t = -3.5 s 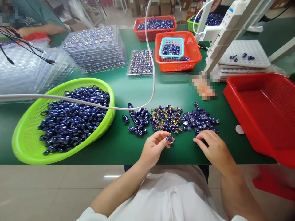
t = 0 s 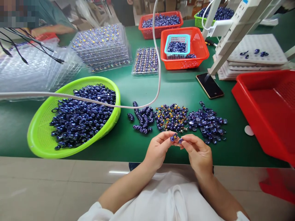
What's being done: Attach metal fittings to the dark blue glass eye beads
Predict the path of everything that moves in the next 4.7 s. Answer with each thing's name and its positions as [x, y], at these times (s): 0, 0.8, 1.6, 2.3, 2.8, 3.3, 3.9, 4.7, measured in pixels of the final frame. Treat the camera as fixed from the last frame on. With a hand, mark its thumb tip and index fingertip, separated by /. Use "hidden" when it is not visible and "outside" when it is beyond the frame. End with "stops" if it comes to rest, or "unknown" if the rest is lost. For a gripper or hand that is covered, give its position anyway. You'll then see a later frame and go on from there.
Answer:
left hand: [175, 138]/[175, 135] [172, 137]/[172, 134] [171, 134]/[171, 131] [173, 140]/[174, 135] [173, 143]/[176, 135] [173, 142]/[175, 135] [171, 139]/[171, 133] [174, 141]/[177, 135]
right hand: [183, 143]/[183, 140] [180, 145]/[178, 137] [180, 143]/[178, 138] [178, 142]/[176, 139] [178, 142]/[176, 139] [178, 143]/[177, 141] [178, 143]/[176, 141] [178, 141]/[177, 139]

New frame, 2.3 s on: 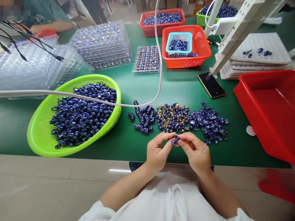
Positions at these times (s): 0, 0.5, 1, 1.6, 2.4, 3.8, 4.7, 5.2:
dark blue eye bead assembly: [175, 141] [177, 142] [178, 142] [174, 140] [177, 141] [179, 140] [180, 146] [175, 146]
left hand: [175, 140]/[176, 135] [174, 142]/[178, 135] [175, 142]/[176, 135] [173, 138]/[173, 133] [175, 141]/[178, 135] [178, 142]/[180, 139] [185, 154]/[186, 142] [181, 155]/[180, 140]
right hand: [180, 142]/[178, 139] [180, 142]/[178, 139] [180, 143]/[179, 141] [180, 143]/[178, 141] [180, 141]/[179, 138] [183, 142]/[179, 138] [182, 149]/[177, 147] [176, 149]/[171, 146]

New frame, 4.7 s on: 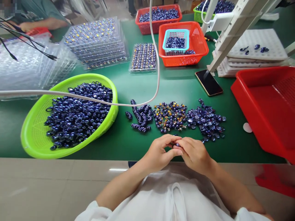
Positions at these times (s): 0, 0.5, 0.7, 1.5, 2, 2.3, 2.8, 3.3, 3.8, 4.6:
dark blue eye bead assembly: [177, 145] [173, 144] [158, 143] hidden hidden hidden hidden hidden hidden hidden
left hand: [183, 152]/[184, 140] [178, 154]/[177, 139] [161, 147]/[161, 133] [160, 138]/[163, 131] [174, 138]/[177, 137] [176, 144]/[175, 139] [174, 142]/[173, 137] [168, 142]/[169, 133] [151, 129]/[153, 126] [150, 131]/[158, 126]
right hand: [179, 147]/[174, 145] [173, 147]/[168, 144] [170, 149]/[161, 137] [178, 139]/[176, 139] [181, 144]/[180, 143] [182, 149]/[176, 140] [178, 144]/[176, 141] [177, 144]/[176, 144] [179, 144]/[179, 146] [179, 144]/[179, 147]

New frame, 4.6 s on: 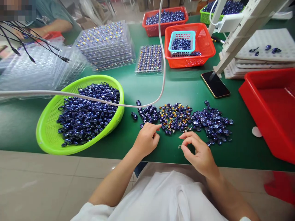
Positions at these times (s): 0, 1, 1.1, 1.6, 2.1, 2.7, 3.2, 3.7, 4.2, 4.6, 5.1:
blue eye bead with gold fitting: hidden [167, 138] [169, 138] [178, 141] [181, 143] [180, 143] [179, 143] [178, 147] [180, 146] [182, 144] [182, 141]
small metal spring clip: [179, 147] [172, 149] [173, 149] [185, 144] hidden hidden hidden hidden hidden hidden hidden
left hand: [155, 131]/[163, 127] [170, 142]/[174, 129] [172, 141]/[174, 128] [182, 145]/[182, 137] [183, 146]/[186, 139] [181, 146]/[186, 138] [179, 141]/[178, 139] [180, 145]/[181, 143] [181, 144]/[183, 141] [181, 144]/[184, 138] [181, 145]/[185, 138]
right hand: [184, 146]/[185, 149] [176, 148]/[176, 151] [177, 149]/[177, 151] [189, 145]/[188, 148] [185, 142]/[187, 147] [182, 140]/[185, 144] [183, 146]/[182, 139] [184, 148]/[181, 147] [185, 147]/[182, 147] [184, 141]/[185, 145] [183, 139]/[184, 141]

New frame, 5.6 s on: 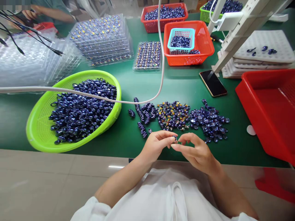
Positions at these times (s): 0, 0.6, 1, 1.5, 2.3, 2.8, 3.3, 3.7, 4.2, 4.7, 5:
blue eye bead with gold fitting: [176, 141] [177, 143] [180, 144] [180, 145] [179, 146] [180, 147] [183, 151] [180, 142] [177, 140] stops
left hand: [176, 138]/[177, 136] [178, 139]/[178, 137] [179, 142]/[179, 138] [178, 144]/[180, 140] [176, 145]/[180, 142] [177, 146]/[180, 144] [181, 148]/[183, 147] [180, 141]/[181, 139] [178, 139]/[177, 136] [175, 138]/[175, 134] [176, 139]/[176, 133]
right hand: [183, 147]/[174, 147] [182, 149]/[174, 151] [186, 146]/[184, 143] [185, 145]/[182, 143] [184, 144]/[180, 143] [183, 145]/[180, 146] [190, 146]/[187, 148] [205, 143]/[201, 140] [184, 141]/[182, 136] [180, 141]/[180, 139] [179, 140]/[179, 138]

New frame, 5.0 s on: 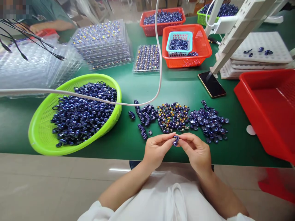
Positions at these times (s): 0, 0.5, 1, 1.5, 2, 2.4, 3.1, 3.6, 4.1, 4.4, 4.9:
blue eye bead with gold fitting: [176, 141] [177, 141] [178, 141] [180, 144] [180, 147] [180, 145] [178, 149] [180, 150] [178, 151] [170, 148] hidden
left hand: [176, 140]/[176, 135] [174, 141]/[179, 136] [174, 144]/[180, 137] [176, 146]/[183, 141] [176, 147]/[181, 144] [176, 144]/[181, 140] [180, 146]/[178, 146] [185, 160]/[188, 144] [184, 159]/[185, 147] [175, 157]/[175, 139] [99, 111]/[86, 101]
right hand: [179, 141]/[179, 139] [179, 141]/[178, 140] [181, 142]/[180, 138] [181, 144]/[178, 139] [179, 146]/[177, 141] [181, 143]/[179, 140] [180, 148]/[176, 141] [180, 154]/[177, 153] [178, 155]/[175, 154] [173, 152]/[165, 145] [193, 129]/[189, 123]

